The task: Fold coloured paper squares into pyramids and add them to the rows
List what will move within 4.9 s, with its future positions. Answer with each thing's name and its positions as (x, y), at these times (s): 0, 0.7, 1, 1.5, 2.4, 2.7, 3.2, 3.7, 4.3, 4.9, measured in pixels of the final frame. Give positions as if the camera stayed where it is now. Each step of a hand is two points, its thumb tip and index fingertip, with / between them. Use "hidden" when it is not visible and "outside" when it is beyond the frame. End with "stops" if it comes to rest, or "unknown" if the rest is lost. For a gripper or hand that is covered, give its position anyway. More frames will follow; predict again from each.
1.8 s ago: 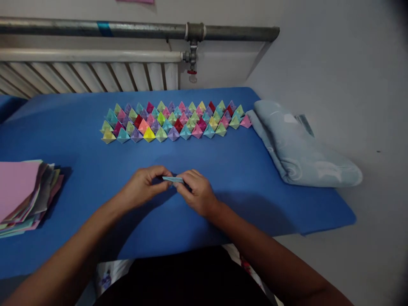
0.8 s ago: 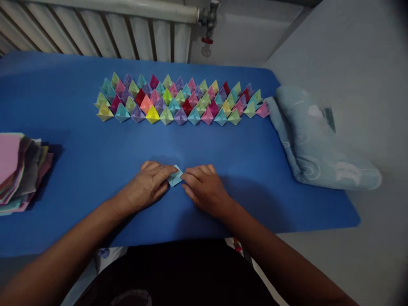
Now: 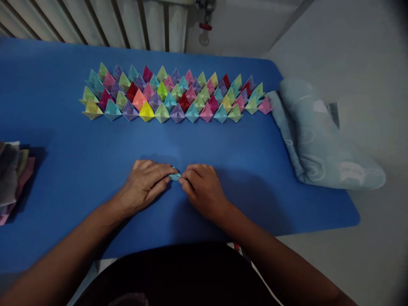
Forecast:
light blue folded paper: (175, 176) (175, 174) (175, 174) (171, 174) (170, 175) (173, 176) (178, 172) (178, 166) (172, 168) (166, 187)
left hand: (170, 178)/(177, 172) (171, 170)/(175, 158) (171, 169)/(175, 155) (172, 191)/(179, 180) (171, 197)/(173, 179) (170, 190)/(173, 179) (172, 174)/(171, 173) (169, 171)/(169, 171) (166, 170)/(171, 161) (169, 197)/(167, 171)
right hand: (180, 178)/(181, 181) (180, 174)/(183, 178) (180, 174)/(183, 179) (179, 175)/(177, 176) (179, 175)/(174, 174) (184, 178)/(176, 175) (189, 176)/(182, 172) (176, 167)/(176, 156) (176, 171)/(171, 155) (180, 196)/(166, 188)

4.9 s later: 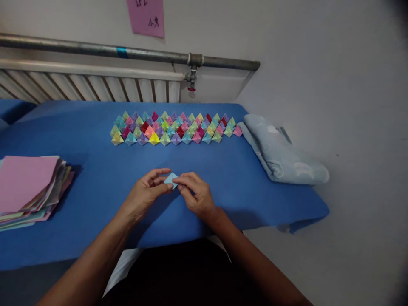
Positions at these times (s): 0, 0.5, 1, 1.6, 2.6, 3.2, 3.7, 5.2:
light blue folded paper: (171, 180) (176, 177) (178, 158) (176, 163) (176, 174) stops
left hand: (174, 183)/(171, 172) (179, 185)/(177, 179) (183, 162)/(175, 168) (177, 160)/(172, 169) (172, 174)/(180, 171) (170, 175)/(176, 174) (173, 173)/(177, 172) (174, 173)/(177, 173)
right hand: (181, 185)/(172, 181) (176, 172)/(176, 175) (177, 152)/(182, 158) (174, 159)/(175, 159) (176, 171)/(176, 170) (179, 176)/(177, 177) (180, 174)/(179, 179) (182, 173)/(180, 177)

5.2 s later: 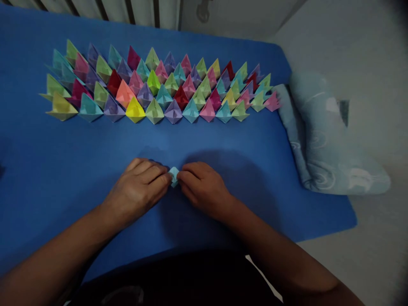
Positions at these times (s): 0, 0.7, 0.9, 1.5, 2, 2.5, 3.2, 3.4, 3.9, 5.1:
left hand: (169, 180)/(173, 177) (170, 174)/(164, 177) (171, 172)/(164, 176) (167, 168)/(166, 168) (163, 183)/(175, 171) (159, 182)/(175, 173) (147, 181)/(164, 174) (151, 181)/(164, 174) (153, 186)/(165, 175) (163, 174)/(173, 170)
right hand: (181, 178)/(178, 180) (181, 173)/(178, 177) (181, 171)/(180, 176) (181, 170)/(182, 174) (178, 170)/(180, 174) (178, 171)/(176, 170) (175, 172)/(170, 175) (170, 172)/(169, 174) (169, 174)/(170, 175) (193, 169)/(195, 164)

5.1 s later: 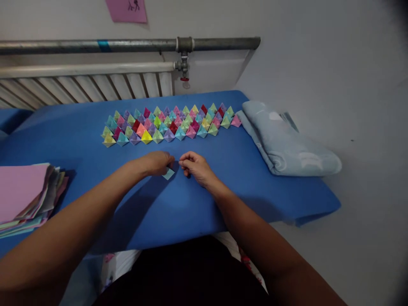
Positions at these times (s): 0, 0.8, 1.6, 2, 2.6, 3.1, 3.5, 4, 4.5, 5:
left hand: (163, 171)/(170, 170) (168, 174)/(160, 166) (162, 171)/(166, 172) (162, 184)/(167, 181) (163, 182)/(164, 181) (162, 176)/(162, 180) (161, 175)/(162, 179) (159, 182)/(167, 178) (159, 184)/(166, 180) (158, 186)/(167, 180)
right hand: (179, 162)/(181, 160) (167, 169)/(169, 172) (171, 171)/(167, 174) (172, 183)/(169, 181) (170, 180)/(170, 180) (170, 177)/(172, 180) (172, 175)/(174, 179) (170, 175)/(173, 178) (169, 176)/(172, 177) (173, 177)/(172, 176)

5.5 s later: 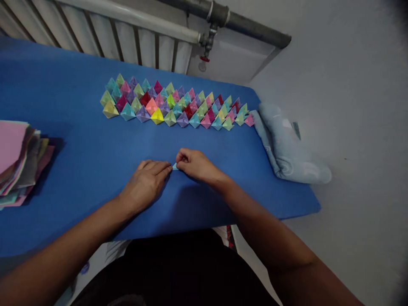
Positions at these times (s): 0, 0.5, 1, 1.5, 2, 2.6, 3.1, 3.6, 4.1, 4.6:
light blue folded paper: (175, 167) (173, 167) (172, 167) (174, 168) (175, 167) (173, 161) (180, 145) (184, 140) (184, 144) (182, 141)
left hand: (167, 174)/(175, 169) (165, 175)/(174, 171) (165, 176)/(173, 170) (166, 176)/(174, 170) (165, 176)/(173, 170) (171, 165)/(171, 154) (180, 147)/(182, 143) (182, 139)/(183, 137) (186, 140)/(183, 144) (180, 132)/(176, 137)
right hand: (179, 165)/(178, 164) (178, 167)/(177, 164) (176, 168)/(177, 164) (180, 167)/(178, 163) (180, 167)/(178, 163) (186, 154)/(188, 151) (187, 140)/(185, 139) (187, 140)/(188, 140) (185, 142)/(185, 145) (190, 142)/(189, 146)

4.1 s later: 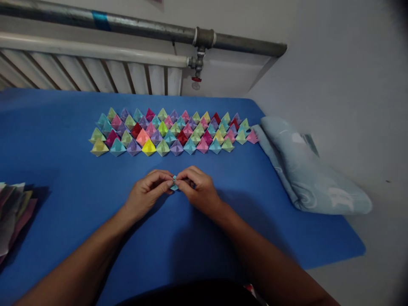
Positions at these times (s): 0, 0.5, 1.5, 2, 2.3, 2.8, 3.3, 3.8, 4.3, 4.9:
light blue folded paper: (175, 184) (172, 179) (164, 183) (164, 185) (168, 186) (169, 189) (169, 193) (166, 185) (165, 181) (166, 189)
left hand: (174, 181)/(174, 183) (167, 172)/(165, 174) (167, 177)/(166, 171) (166, 178)/(166, 172) (166, 181)/(168, 173) (169, 184)/(170, 187) (170, 187)/(169, 189) (165, 180)/(167, 176) (162, 182)/(162, 176) (167, 178)/(166, 175)
right hand: (177, 180)/(176, 184) (183, 178)/(182, 182) (174, 194)/(171, 200) (166, 200)/(164, 199) (172, 184)/(170, 180) (173, 182)/(172, 187) (172, 184)/(173, 191) (172, 178)/(172, 176) (167, 187)/(163, 181) (172, 190)/(167, 188)

